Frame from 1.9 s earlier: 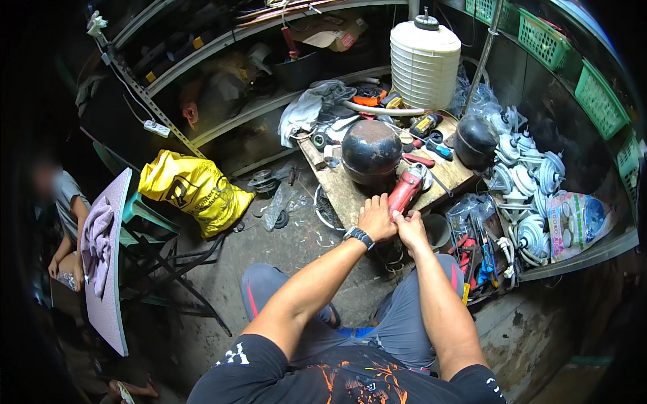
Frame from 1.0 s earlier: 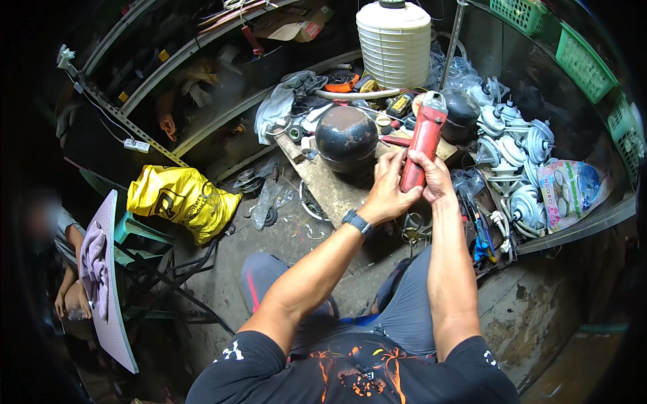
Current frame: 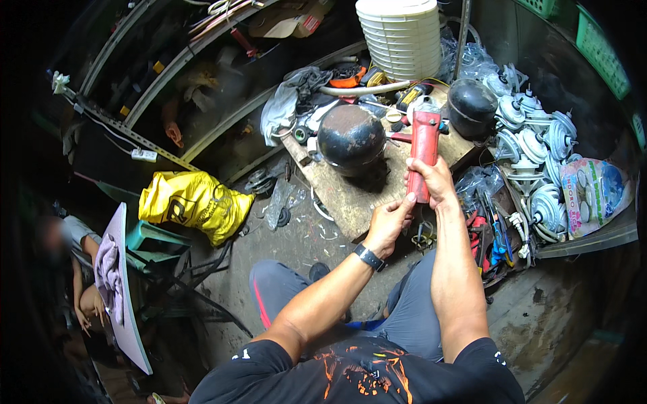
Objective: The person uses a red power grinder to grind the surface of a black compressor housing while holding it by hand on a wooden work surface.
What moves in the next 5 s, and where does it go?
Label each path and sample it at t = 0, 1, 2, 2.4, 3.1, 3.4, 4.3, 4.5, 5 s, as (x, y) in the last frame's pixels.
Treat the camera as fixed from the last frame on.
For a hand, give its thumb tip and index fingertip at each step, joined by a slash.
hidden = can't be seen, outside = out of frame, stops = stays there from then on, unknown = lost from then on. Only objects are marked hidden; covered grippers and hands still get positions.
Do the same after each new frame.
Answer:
red angle grinder: (424, 149) (419, 146) (412, 152) (402, 152) (413, 135) (419, 149) (402, 152) stops
left hand: (412, 195)/(415, 205) (409, 194)/(408, 201) (365, 151)/(348, 104) (361, 147)/(333, 108) (435, 143)/(406, 140) (417, 153)/(386, 145) (354, 164)/(341, 113) stops
right hand: (409, 160)/(414, 156) (404, 155)/(412, 150) (399, 167)/(409, 155) (392, 171)/(403, 159) (402, 170)/(424, 154) (408, 175)/(412, 163) (394, 174)/(398, 165) stops

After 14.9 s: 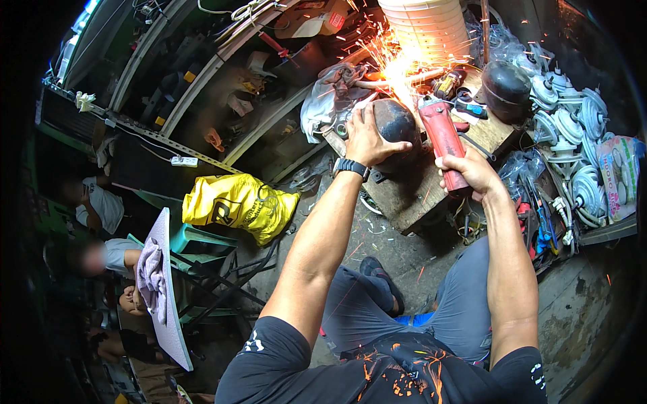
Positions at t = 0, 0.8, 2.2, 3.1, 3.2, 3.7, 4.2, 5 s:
red angle grinder: (442, 139) (441, 144) (442, 146) (443, 146) (438, 144) (444, 141) (444, 145) (462, 141)
left hand: (406, 149)/(368, 102) (406, 148)/(369, 99) (410, 143)/(366, 102) (401, 153)/(367, 98) (399, 153)/(370, 97) (410, 147)/(373, 102) (412, 148)/(375, 98) (408, 150)/(386, 103)
right hand: (438, 161)/(439, 154) (435, 167)/(437, 160) (436, 169)/(439, 160) (440, 170)/(442, 161) (436, 168)/(439, 161) (439, 166)/(442, 160) (441, 171)/(442, 160) (455, 162)/(456, 156)

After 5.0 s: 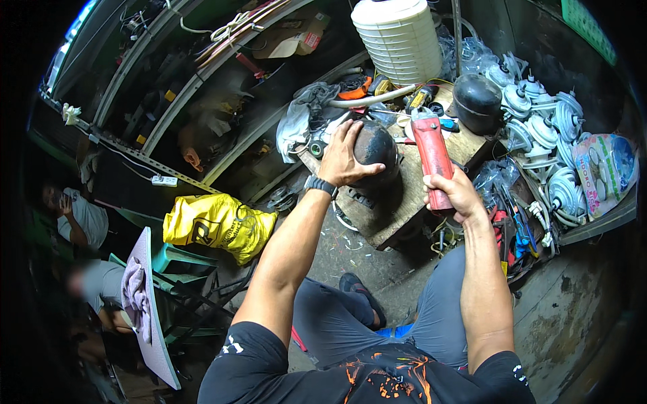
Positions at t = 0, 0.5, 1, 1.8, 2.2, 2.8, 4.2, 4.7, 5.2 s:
red angle grinder: (432, 157) (420, 152) (410, 154) (407, 158) (408, 157) (406, 155) (417, 152) (413, 153) (411, 152)
black rounded compressor housing: (370, 154) (358, 152) (357, 152) (355, 150) (357, 151) hidden (362, 146) stops
left hand: (380, 168)/(358, 122) (371, 156)/(333, 126) stops
right hand: (425, 177)/(427, 170) (416, 175)/(416, 167) (405, 180)/(408, 170) (406, 185)/(411, 171) (407, 183)/(410, 168) (406, 184)/(409, 167) (416, 180)/(417, 168) (413, 179)/(417, 163) (410, 178)/(412, 162)

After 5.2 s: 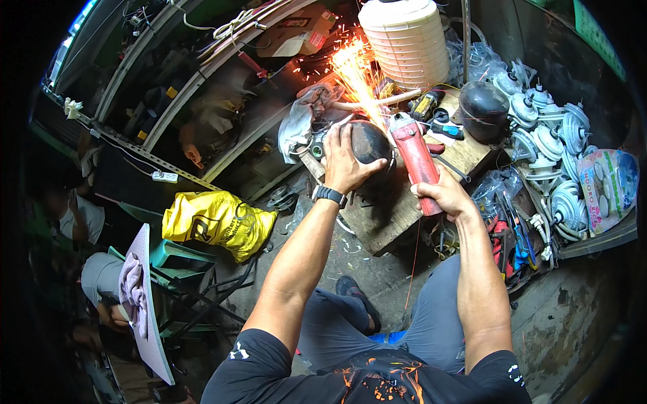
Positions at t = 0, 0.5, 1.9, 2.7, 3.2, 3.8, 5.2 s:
red angle grinder: (414, 161) (417, 161) (423, 159) (420, 160) (420, 158) (419, 157) (466, 156)
right hand: (412, 188)/(415, 171) (415, 189)/(415, 169) (420, 186)/(422, 172) (418, 187)/(422, 171) (416, 186)/(419, 170) (416, 185)/(417, 172) (455, 184)/(459, 171)

